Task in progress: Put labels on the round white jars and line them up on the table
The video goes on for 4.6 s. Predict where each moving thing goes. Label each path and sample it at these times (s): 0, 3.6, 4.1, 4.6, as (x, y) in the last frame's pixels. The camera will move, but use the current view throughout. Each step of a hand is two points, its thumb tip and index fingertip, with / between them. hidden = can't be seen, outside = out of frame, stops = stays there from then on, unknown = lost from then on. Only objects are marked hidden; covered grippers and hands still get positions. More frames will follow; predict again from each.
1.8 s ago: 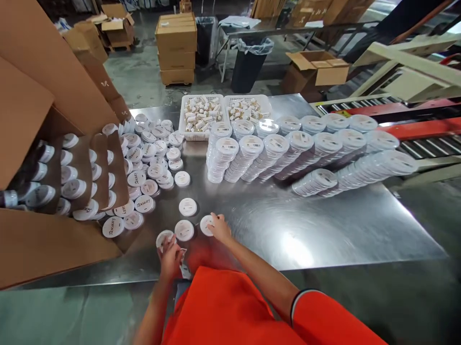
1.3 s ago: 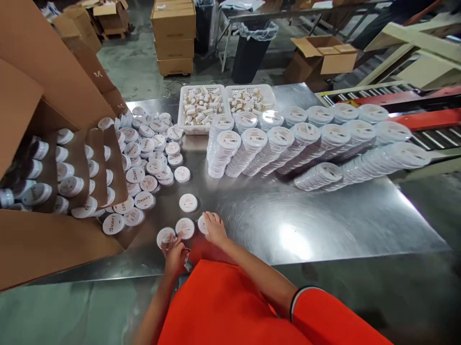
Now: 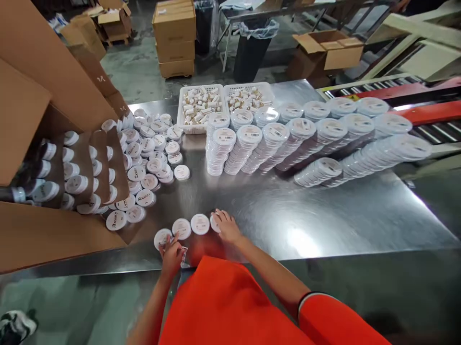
round white jar: (181, 172) (181, 172) (241, 217) (237, 221)
strip of barcode labels: (184, 257) hidden hidden (186, 278)
right hand: (223, 234)/(213, 214) (256, 249)/(253, 239) (240, 231)/(243, 209) (238, 232)/(235, 210)

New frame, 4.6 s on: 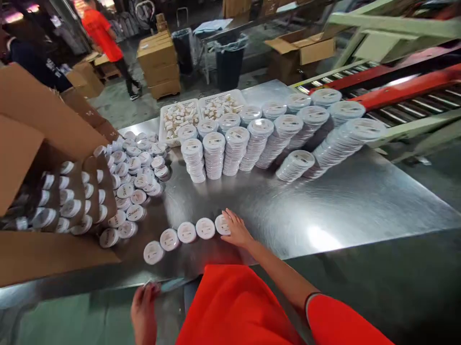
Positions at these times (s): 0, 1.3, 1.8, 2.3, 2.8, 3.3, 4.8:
strip of barcode labels: (167, 286) (208, 258) (229, 263) (231, 259) (231, 260) (231, 260) (231, 256)
left hand: (154, 279)/(155, 282) (203, 246)/(202, 259) (230, 250)/(232, 253) (230, 248)/(232, 252) stops
right hand: (224, 236)/(220, 213) (206, 245)/(208, 248) unknown

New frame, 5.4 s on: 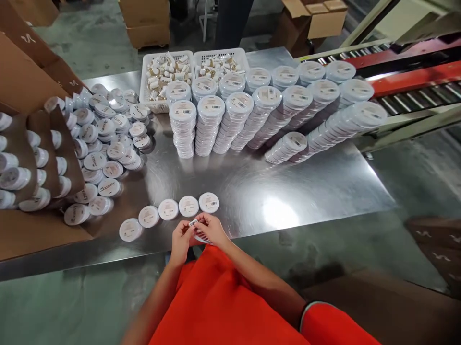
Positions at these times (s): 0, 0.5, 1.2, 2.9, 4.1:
strip of barcode labels: (200, 235) (196, 238) (196, 235) (170, 243) (174, 241)
left hand: (195, 225)/(193, 226) (189, 223)/(188, 234) (192, 224)/(195, 229) (164, 234)/(165, 239) (170, 226)/(172, 231)
right hand: (196, 224)/(195, 222) (200, 209)/(200, 213) (197, 206)/(196, 209) (167, 232)/(170, 233) (176, 208)/(176, 212)

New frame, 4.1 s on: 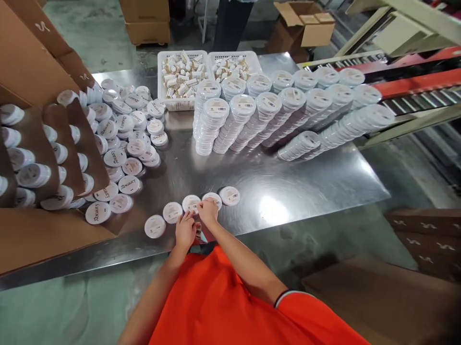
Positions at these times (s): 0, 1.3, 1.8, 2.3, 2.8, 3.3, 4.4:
strip of barcode labels: (201, 237) (186, 232) (186, 237) (185, 240) (185, 240) (178, 239) (163, 246)
left hand: (195, 223)/(198, 228) (182, 224)/(182, 232) (177, 229)/(178, 234) (179, 230)/(182, 233) (179, 230)/(183, 233) (173, 226)/(176, 231) (158, 239)/(159, 249)
right hand: (199, 205)/(199, 209) (184, 225)/(185, 226) (186, 210)/(185, 214) (180, 209)/(180, 212) (178, 210)/(181, 209) (178, 209)/(177, 210) (165, 225)/(166, 228)

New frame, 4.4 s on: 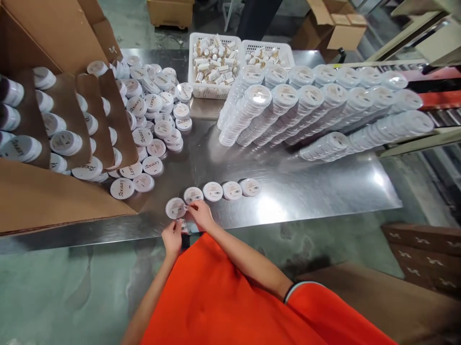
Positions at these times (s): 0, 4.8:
strip of barcode labels: (185, 227) (187, 251)
left hand: (181, 220)/(181, 230) (173, 248)/(175, 254)
right hand: (187, 208)/(187, 211) (230, 202)/(227, 190)

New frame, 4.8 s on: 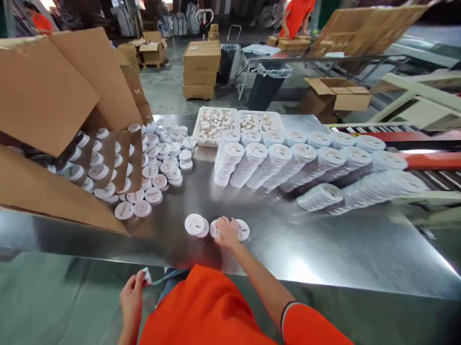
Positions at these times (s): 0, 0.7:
round white jar: (219, 229) (230, 224)
strip of barcode labels: (157, 280) (190, 249)
left hand: (143, 270)/(147, 281) (189, 222)/(188, 222)
right hand: (216, 240)/(215, 227) (230, 235)/(231, 223)

